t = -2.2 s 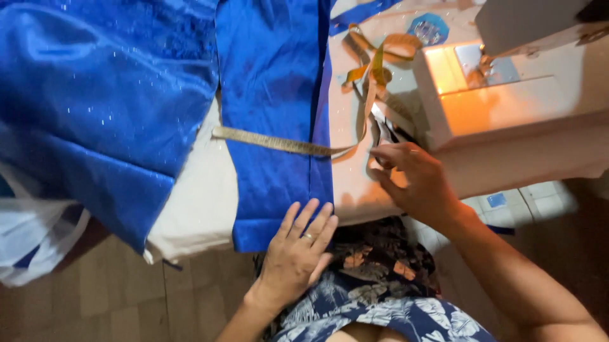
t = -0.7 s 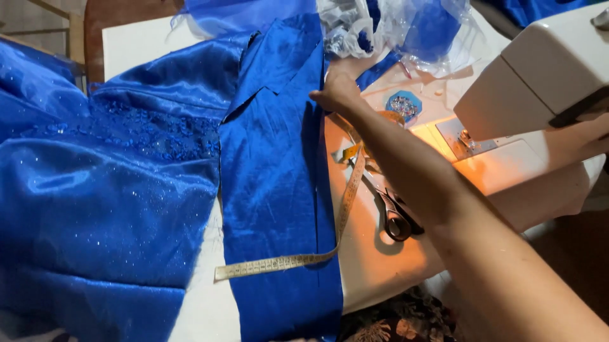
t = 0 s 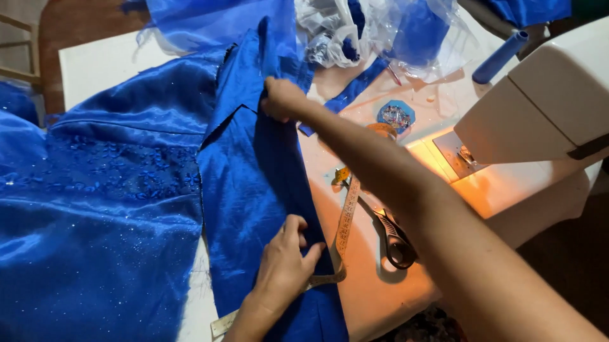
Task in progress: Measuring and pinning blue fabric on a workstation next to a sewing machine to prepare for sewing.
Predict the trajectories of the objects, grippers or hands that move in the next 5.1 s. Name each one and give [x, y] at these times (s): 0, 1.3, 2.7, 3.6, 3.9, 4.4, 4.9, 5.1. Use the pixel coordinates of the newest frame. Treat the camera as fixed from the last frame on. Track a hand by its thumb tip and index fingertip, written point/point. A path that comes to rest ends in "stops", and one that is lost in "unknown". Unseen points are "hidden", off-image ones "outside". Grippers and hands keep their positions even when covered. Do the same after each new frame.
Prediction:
blue satin fabric panel: [259, 190] [262, 196] [261, 209] [265, 240] [260, 237] [261, 263] [267, 270] [272, 279]
yellow measuring tape: [352, 195] [352, 195] [352, 195] [352, 209] [352, 204] [352, 212] stops
left hand: [321, 245]/[307, 229] [320, 240]/[305, 217] [319, 239]/[307, 217] [304, 265]/[297, 259] [331, 230]/[305, 219] [323, 253]/[303, 264] [315, 297]/[307, 295] outside
right hand: [271, 95]/[271, 91] [323, 124]/[316, 111] [323, 109]/[324, 113] [331, 312]/[324, 291] [372, 311]/[365, 307] [356, 306]/[358, 304] [351, 301]/[353, 298] [352, 307]/[354, 300]

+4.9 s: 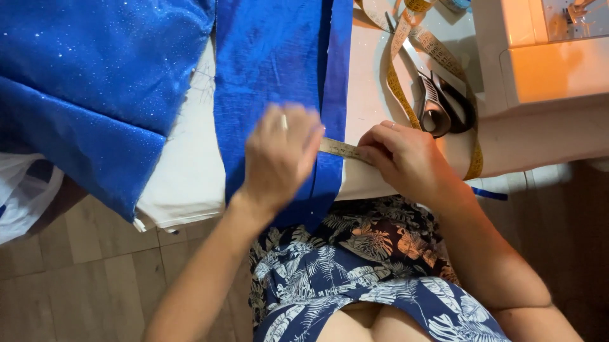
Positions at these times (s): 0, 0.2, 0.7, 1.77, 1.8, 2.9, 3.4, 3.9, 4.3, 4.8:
blue satin fabric panel: [278, 81] [281, 94] stops
left hand: [323, 131]/[315, 123] [341, 204]/[345, 184] [315, 224]/[318, 220] [368, 206]/[354, 172] [368, 206]/[354, 172] [337, 174]/[315, 176] [332, 173]/[315, 183] [328, 172]/[312, 185] [331, 174]/[330, 168] [325, 178]/[338, 165]

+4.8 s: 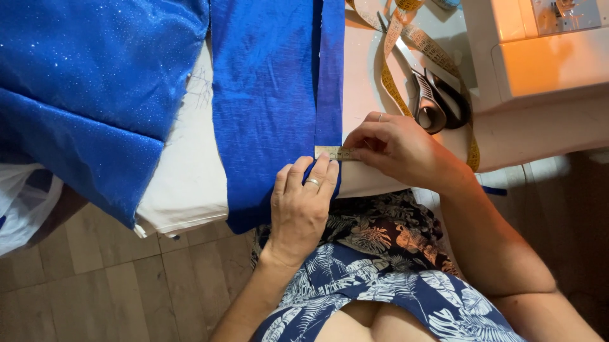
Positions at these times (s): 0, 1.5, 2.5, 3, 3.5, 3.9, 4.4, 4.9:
red-headed sewing pin: hidden hidden [325, 129] [328, 125] [325, 124] [330, 123] [337, 130] [327, 133]
right hand: [353, 154]/[351, 150] [352, 150]/[353, 139] [329, 130]/[326, 125] [333, 126]/[330, 121] [330, 127]/[328, 120] [334, 126]/[329, 118] [343, 133]/[353, 100] [334, 135]/[345, 124]

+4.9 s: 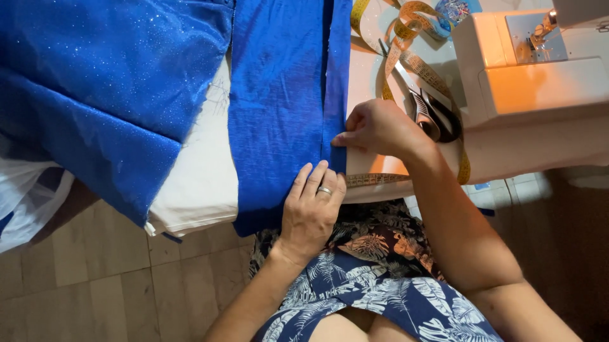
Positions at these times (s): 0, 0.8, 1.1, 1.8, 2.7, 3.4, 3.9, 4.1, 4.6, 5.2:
right hand: [340, 144]/[350, 135] [334, 158]/[328, 146] [342, 150]/[327, 142] [333, 160]/[326, 145] [325, 146]/[327, 141] [328, 145]/[326, 139] [331, 147]/[328, 138] [331, 149]/[329, 140] [324, 156]/[325, 148] [332, 156]/[325, 146]

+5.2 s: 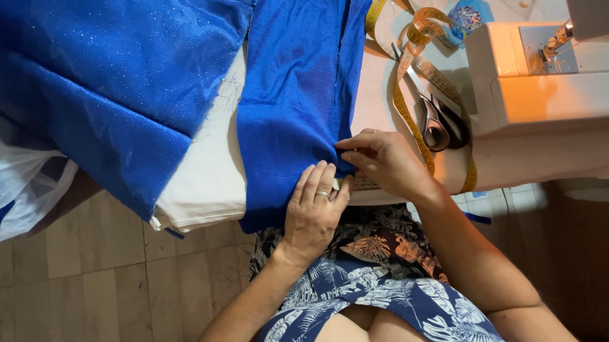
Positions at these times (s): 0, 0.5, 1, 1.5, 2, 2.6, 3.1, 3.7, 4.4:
blue satin fabric panel: [299, 100] [302, 99] [306, 97] [309, 96] [306, 94] [284, 109] [276, 111] stops
left hand: [339, 190]/[351, 178] [341, 191]/[350, 180] [347, 197]/[347, 194] [337, 207]/[338, 180] [323, 205]/[319, 204] [320, 234]/[327, 212] [325, 210]/[326, 183] [332, 178]/[321, 146] [349, 187]/[339, 160]
right hand: [343, 157]/[337, 146] [343, 154]/[337, 137] [357, 116]/[356, 101] [372, 182]/[379, 177] [388, 154]/[393, 147] [370, 121]/[368, 117] [362, 134]/[356, 130] [362, 166]/[357, 160] [357, 162]/[353, 155]

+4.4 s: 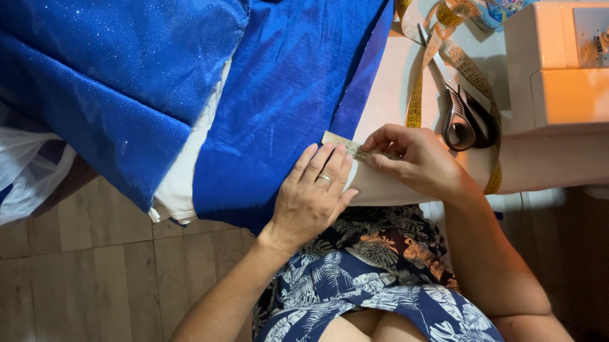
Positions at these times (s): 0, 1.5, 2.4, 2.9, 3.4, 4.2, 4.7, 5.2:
blue satin fabric panel: [285, 100] [285, 85] [290, 88] [291, 90] [302, 83] [298, 86] [296, 87] [293, 82]
yellow measuring tape: [420, 76] [415, 74] [428, 71] [459, 58] [494, 122] stops
blue pin container: [500, 8] [500, 8] [500, 8] [500, 8] [489, 17] [388, 59] [406, 70] [406, 70]
left hand: [359, 187]/[350, 157] [332, 118]/[330, 123] [338, 161]/[346, 158] [336, 172]/[346, 160] stops
right hand: [370, 159]/[365, 151] [368, 157]/[351, 142] [372, 156]/[348, 140] [356, 143]/[352, 139] outside [367, 80]/[392, 39] [429, 45]/[423, 50] [418, 70]/[423, 56]

